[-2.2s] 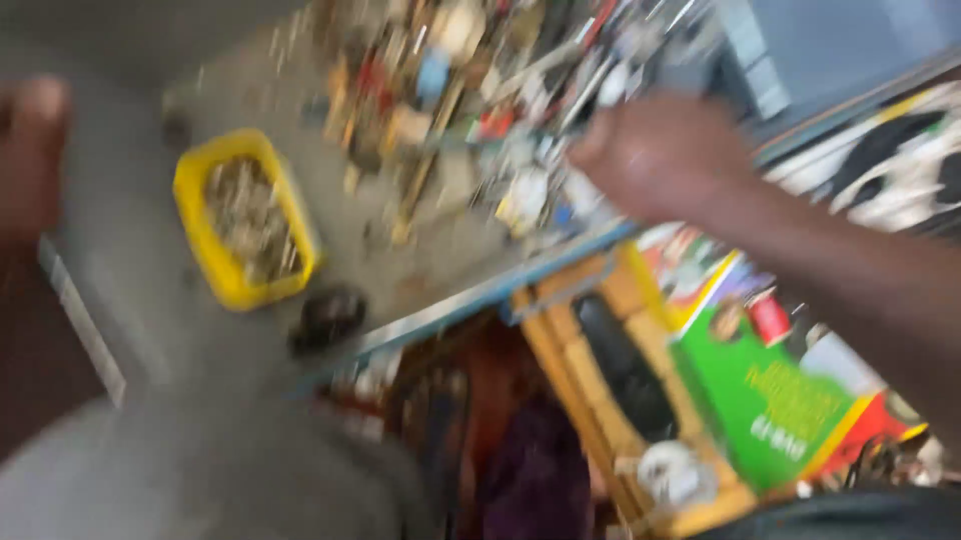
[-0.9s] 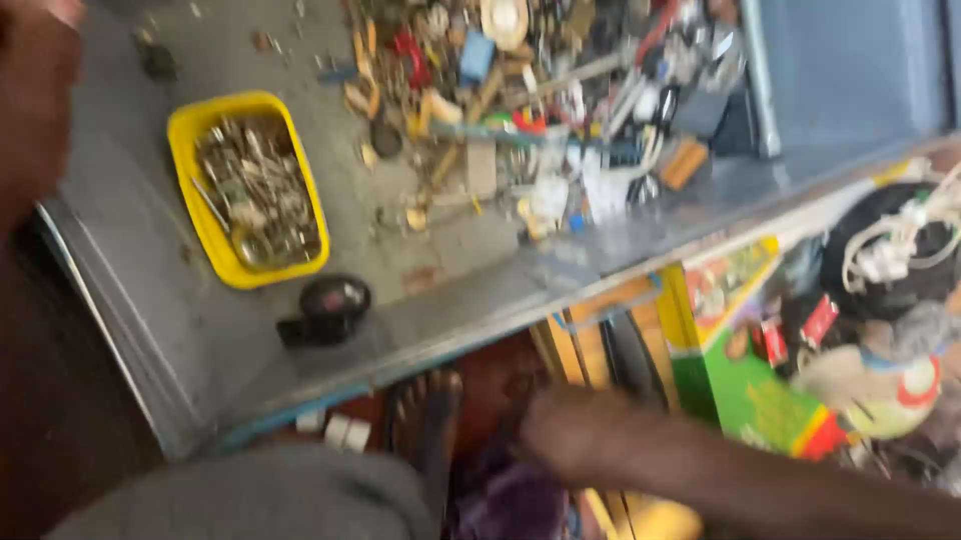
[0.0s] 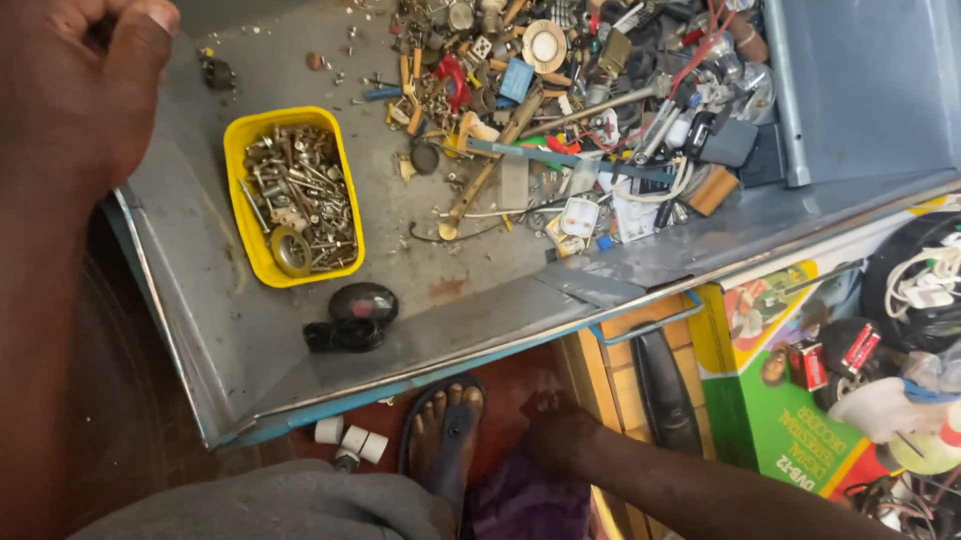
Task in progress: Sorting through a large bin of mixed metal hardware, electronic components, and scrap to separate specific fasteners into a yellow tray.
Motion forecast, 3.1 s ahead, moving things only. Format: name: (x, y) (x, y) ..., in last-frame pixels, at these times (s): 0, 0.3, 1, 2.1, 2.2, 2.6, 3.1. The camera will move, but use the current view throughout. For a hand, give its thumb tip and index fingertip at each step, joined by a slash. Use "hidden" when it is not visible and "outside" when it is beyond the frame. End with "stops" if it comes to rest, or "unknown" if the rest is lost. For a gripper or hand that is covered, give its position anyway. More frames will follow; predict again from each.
right hand: (538, 464)/(526, 447) (534, 478)/(525, 440) (495, 453)/(515, 438) (481, 428)/(486, 433) (471, 382)/(477, 391) (337, 187)/(367, 174) (466, 117)/(465, 115)

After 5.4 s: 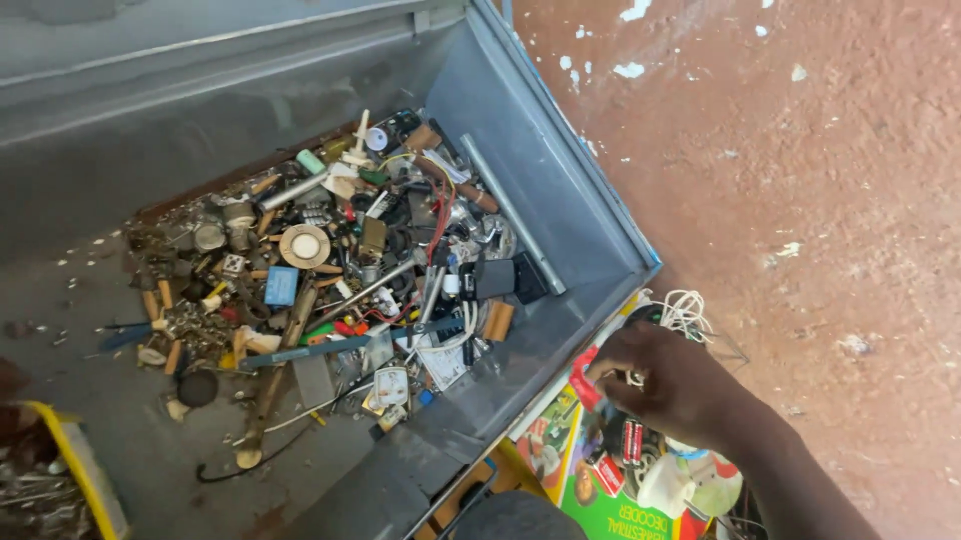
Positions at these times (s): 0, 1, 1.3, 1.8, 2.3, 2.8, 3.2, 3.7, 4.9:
yellow plastic tray of fasteners: (38, 483) (38, 483) (38, 483) (38, 483) (38, 483) (38, 483) (15, 501) (2, 472) outside
left hand: (54, 477)/(51, 480) (13, 399)/(34, 389) (10, 410)/(23, 410) (1, 410)/(6, 414) (19, 398)/(22, 399) (17, 394)/(27, 403) outside outside (107, 334)/(63, 198)
right hand: (605, 384)/(590, 378) (355, 305)/(327, 290) (319, 308)/(306, 295) (368, 284)/(372, 285) (284, 297)/(245, 286) (283, 280)/(285, 261) (345, 232)/(358, 232) (284, 325)/(318, 299) (114, 272)/(130, 255)

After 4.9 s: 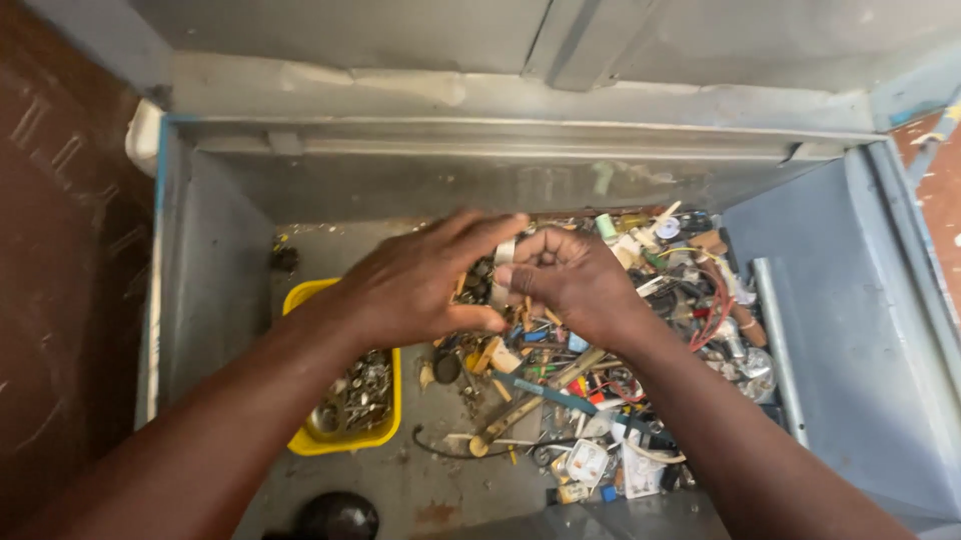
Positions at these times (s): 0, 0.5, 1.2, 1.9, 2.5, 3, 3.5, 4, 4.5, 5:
curved metal clamp: (503, 273) (465, 269) (475, 302) (358, 370) stops
left hand: (497, 327)/(525, 217) (473, 275)/(475, 275) (489, 236)/(487, 243) (408, 167)/(388, 190) (407, 171)/(389, 195) (396, 161)/(390, 194) stops
right hand: (501, 276)/(511, 266) (491, 283)/(497, 265) (477, 301)/(478, 312) (406, 366)/(395, 352) (493, 338)/(495, 330) (491, 294)/(486, 287) (501, 316)/(496, 293) (514, 284)/(504, 284) (531, 286)/(525, 288) (533, 268)/(524, 270)

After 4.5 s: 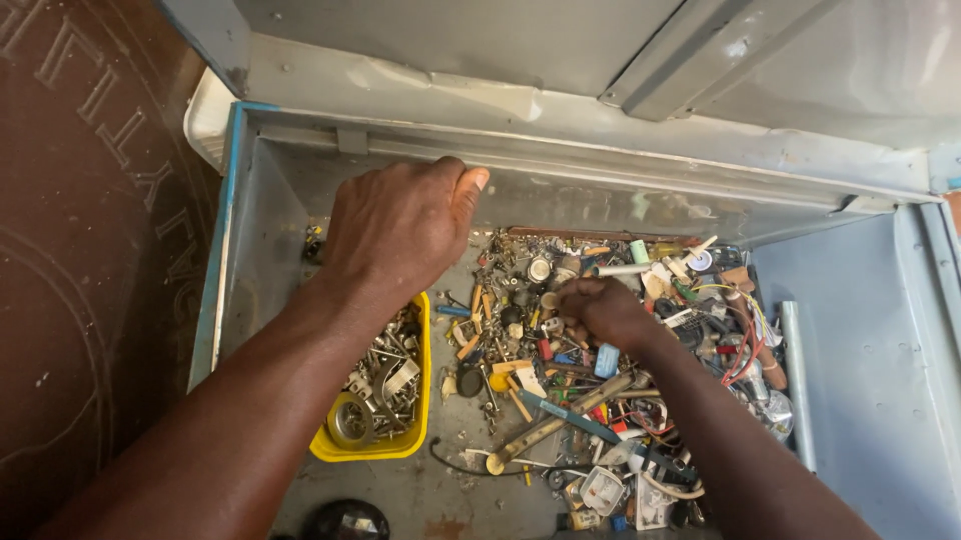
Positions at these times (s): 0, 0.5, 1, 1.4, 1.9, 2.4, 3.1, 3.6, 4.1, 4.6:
right hand: (566, 305)/(558, 305) (572, 288)/(561, 288) (568, 289)/(561, 293) (565, 311)/(559, 304) (549, 314)/(536, 315) (424, 314)/(422, 297) (415, 293)/(419, 275) (468, 271)/(486, 249) (509, 282)/(512, 275) (550, 251)/(549, 244)

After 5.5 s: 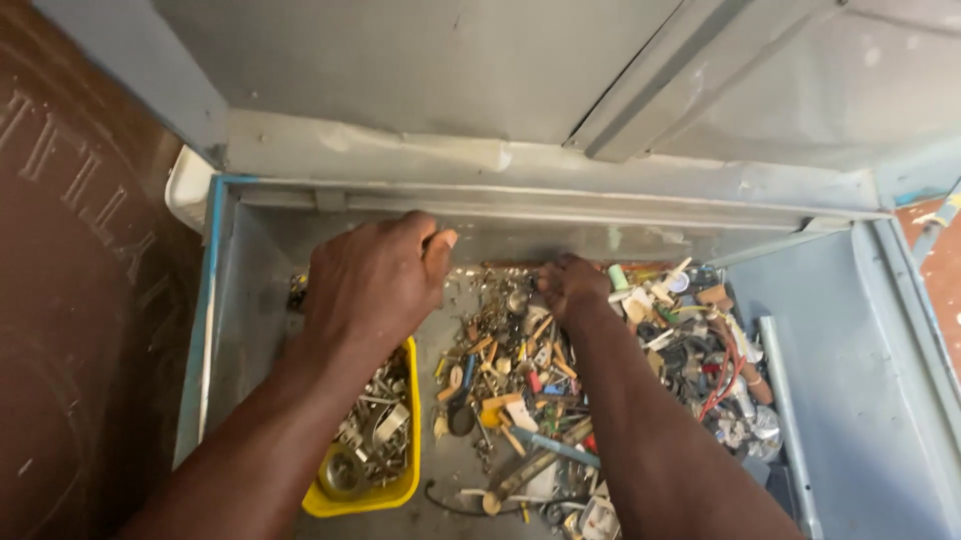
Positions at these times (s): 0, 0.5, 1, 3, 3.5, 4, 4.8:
long orange hacksaw blades: (583, 266) (569, 262) (567, 261) outside outside stops
metal valve with white knob: (548, 307) (548, 307) (548, 307) (548, 307) (548, 307) (570, 315) (615, 332)
right hand: (543, 288)/(551, 277) (576, 259)/(561, 261) (576, 298)/(554, 277) outside outside (532, 351)/(522, 338) (620, 366)/(620, 328)

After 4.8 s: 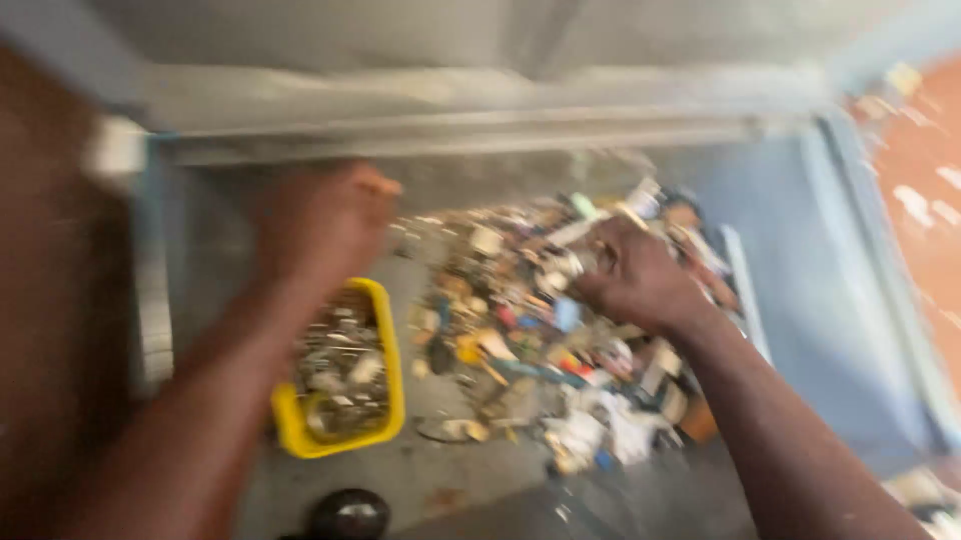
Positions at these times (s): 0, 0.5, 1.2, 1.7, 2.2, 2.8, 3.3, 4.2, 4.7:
metal valve with white knob: (578, 262) outside hidden hidden hidden hidden hidden hidden hidden
right hand: (581, 290)/(579, 255) outside (801, 480)/(795, 464) (444, 325)/(445, 293) (491, 299)/(487, 291) (430, 283)/(439, 256) (399, 312)/(416, 264) (418, 321)/(418, 293) (445, 289)/(438, 278)

